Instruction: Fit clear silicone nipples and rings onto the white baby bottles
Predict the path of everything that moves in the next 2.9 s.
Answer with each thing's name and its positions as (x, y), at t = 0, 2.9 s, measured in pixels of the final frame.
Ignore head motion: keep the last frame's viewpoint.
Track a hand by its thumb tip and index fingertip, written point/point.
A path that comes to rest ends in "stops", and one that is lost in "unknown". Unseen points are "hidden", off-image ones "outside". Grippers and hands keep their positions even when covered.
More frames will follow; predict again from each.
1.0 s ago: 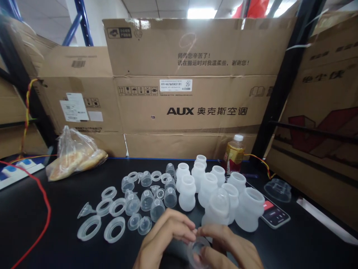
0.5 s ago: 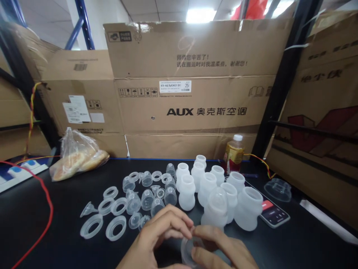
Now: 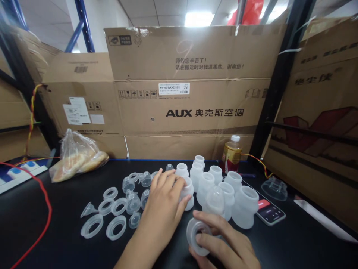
white baby bottle: (187, 194) (186, 250)
clear screw ring: (199, 235) (185, 230)
left hand: (184, 194)/(188, 191) (197, 243)/(181, 242)
right hand: (202, 239)/(198, 246) (193, 258)/(192, 216)

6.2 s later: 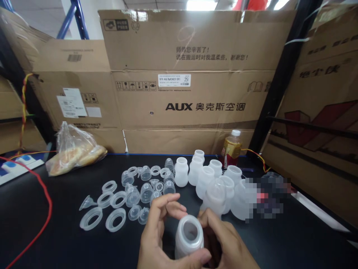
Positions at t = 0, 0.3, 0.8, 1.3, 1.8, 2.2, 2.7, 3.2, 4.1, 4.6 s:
clear silicone nipple: (144, 216) (144, 216) (144, 216) (144, 216) (142, 215) (149, 218) (191, 228) (192, 224) (191, 219) (191, 220)
left hand: (208, 253)/(173, 198) (201, 262)/(180, 204) unknown

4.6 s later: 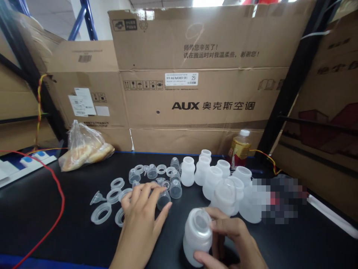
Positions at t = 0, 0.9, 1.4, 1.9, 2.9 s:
clear dome bottle cap: (164, 200) (200, 213) (201, 214) (201, 218) (198, 217)
left hand: (162, 201)/(167, 192) (199, 219)/(203, 199) (209, 229)/(204, 200) (202, 231)/(214, 204) (199, 229)/(207, 207)
right hand: (201, 259)/(204, 234) (204, 254)/(210, 230) (203, 248)/(216, 237) (204, 239)/(216, 242) (205, 240)/(217, 243)

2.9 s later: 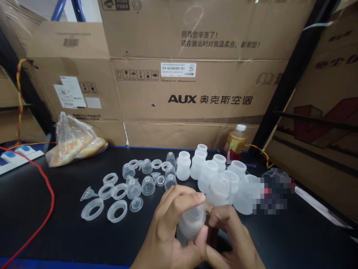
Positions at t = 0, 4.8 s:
white baby bottle: (190, 232) (185, 187)
clear screw ring: (192, 219) (186, 175)
clear silicone nipple: (193, 212) (186, 169)
clear dome bottle cap: (192, 212) (186, 169)
left hand: (194, 223)/(202, 202) (169, 205)/(177, 177)
right hand: (200, 233)/(212, 236) (185, 247)/(176, 217)

